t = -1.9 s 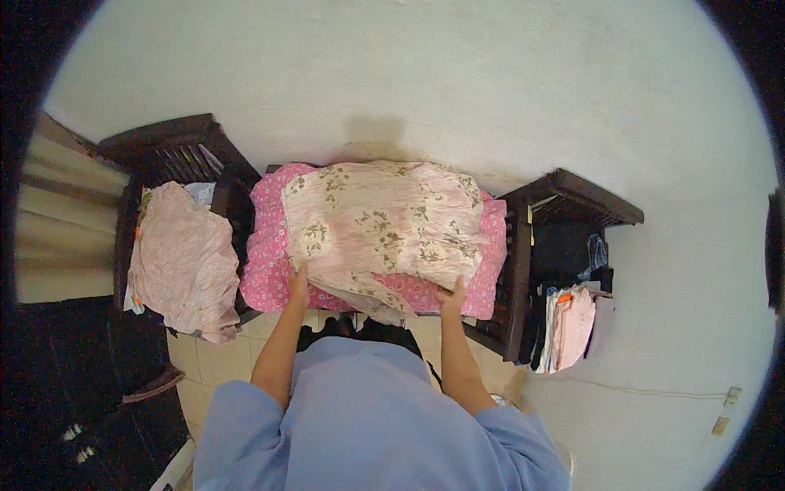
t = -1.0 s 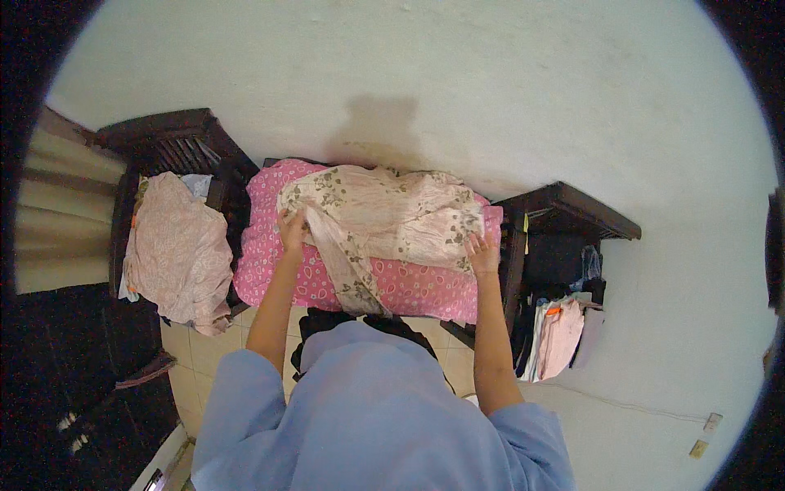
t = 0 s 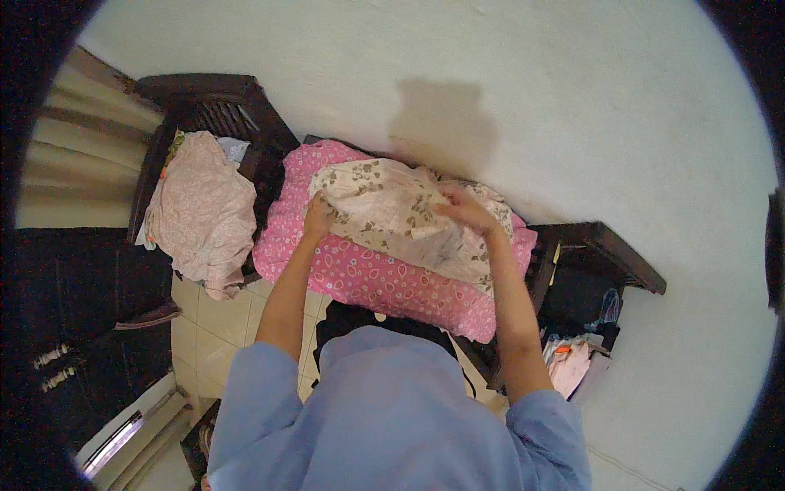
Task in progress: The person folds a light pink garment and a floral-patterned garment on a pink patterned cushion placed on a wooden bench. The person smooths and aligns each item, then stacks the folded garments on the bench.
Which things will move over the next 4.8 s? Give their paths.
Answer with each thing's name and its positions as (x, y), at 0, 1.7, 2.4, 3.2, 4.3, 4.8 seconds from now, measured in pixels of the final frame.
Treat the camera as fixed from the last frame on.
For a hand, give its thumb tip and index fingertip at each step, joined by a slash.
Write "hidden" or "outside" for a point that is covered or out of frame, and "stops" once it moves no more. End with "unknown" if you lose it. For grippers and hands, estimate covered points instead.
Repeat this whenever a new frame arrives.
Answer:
left hand: (333, 212)/(329, 202) (309, 221)/(309, 223) (301, 238)/(297, 238) (319, 245)/(313, 240) (320, 231)/(327, 215) (320, 231)/(335, 214)
right hand: (434, 210)/(435, 199) (489, 279)/(486, 284) (496, 285)/(495, 285) (450, 169)/(444, 165) (495, 178)/(490, 166) (507, 249)/(508, 240)

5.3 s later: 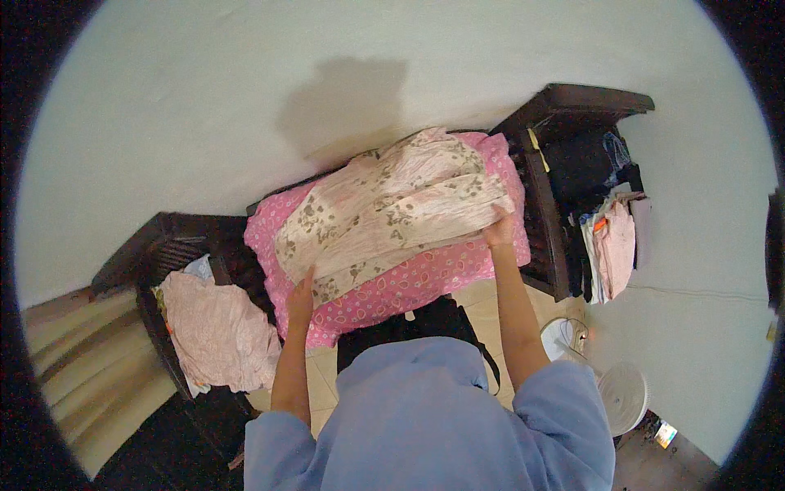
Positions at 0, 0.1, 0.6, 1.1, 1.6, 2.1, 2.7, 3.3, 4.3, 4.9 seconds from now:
pale pink floral long-sleeved garment: (390, 212) (390, 212) (398, 208) (402, 207) (402, 209) (390, 206) (388, 216) (400, 220) (390, 232) (394, 235)
left hand: (308, 289)/(309, 269) (310, 288)/(313, 267) (309, 283)/(307, 266) (303, 274)/(312, 271) (310, 281)/(299, 276) (316, 235)/(295, 229) (333, 189)/(335, 195) (357, 189)/(352, 188) (308, 329)/(304, 330) (278, 252)/(272, 255)
right hand: (494, 204)/(489, 196) (489, 210)/(484, 204) (492, 217)/(497, 217) (486, 214)/(483, 214) (497, 216)/(497, 205) (468, 184)/(470, 170) (368, 167)/(349, 156) (441, 174)/(430, 169) (478, 210)/(465, 195) (437, 158)/(438, 155)

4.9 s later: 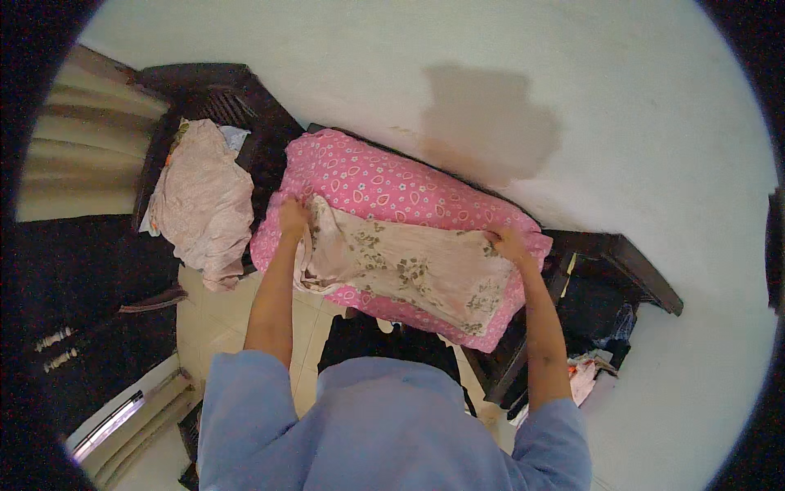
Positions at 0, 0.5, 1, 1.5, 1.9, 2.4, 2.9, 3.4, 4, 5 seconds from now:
pale pink floral long-sleeved garment: (405, 268) (408, 261) (412, 246) (424, 247) (421, 246) (407, 237) (398, 251) (416, 241) (420, 240) (431, 243)
left hand: (302, 205)/(295, 202) (326, 185)/(320, 193) (330, 165)/(328, 163) (338, 164)/(340, 159) (332, 171)/(330, 159) (290, 242)/(274, 246) (339, 272)/(342, 252) (354, 205)/(360, 197) (351, 190)/(350, 188) (468, 290)/(480, 264)
right hand: (487, 234)/(489, 231) (497, 233)/(499, 234) (507, 231)/(510, 228) (539, 248)/(539, 245) (551, 245)/(553, 244) (418, 247)/(416, 231) (399, 238)/(374, 232) (512, 280)/(493, 256) (505, 276)/(506, 273) (485, 300)/(490, 295)

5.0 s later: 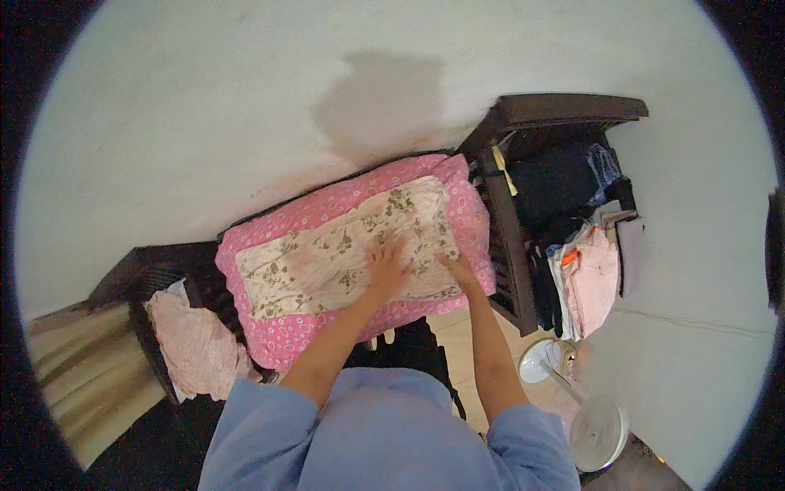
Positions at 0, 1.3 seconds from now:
pale pink floral long-sleeved garment: (351, 253) (287, 274)
left hand: (411, 264)/(400, 235) (234, 287)/(243, 284)
right hand: (439, 258)/(445, 248) (329, 268)/(333, 255)

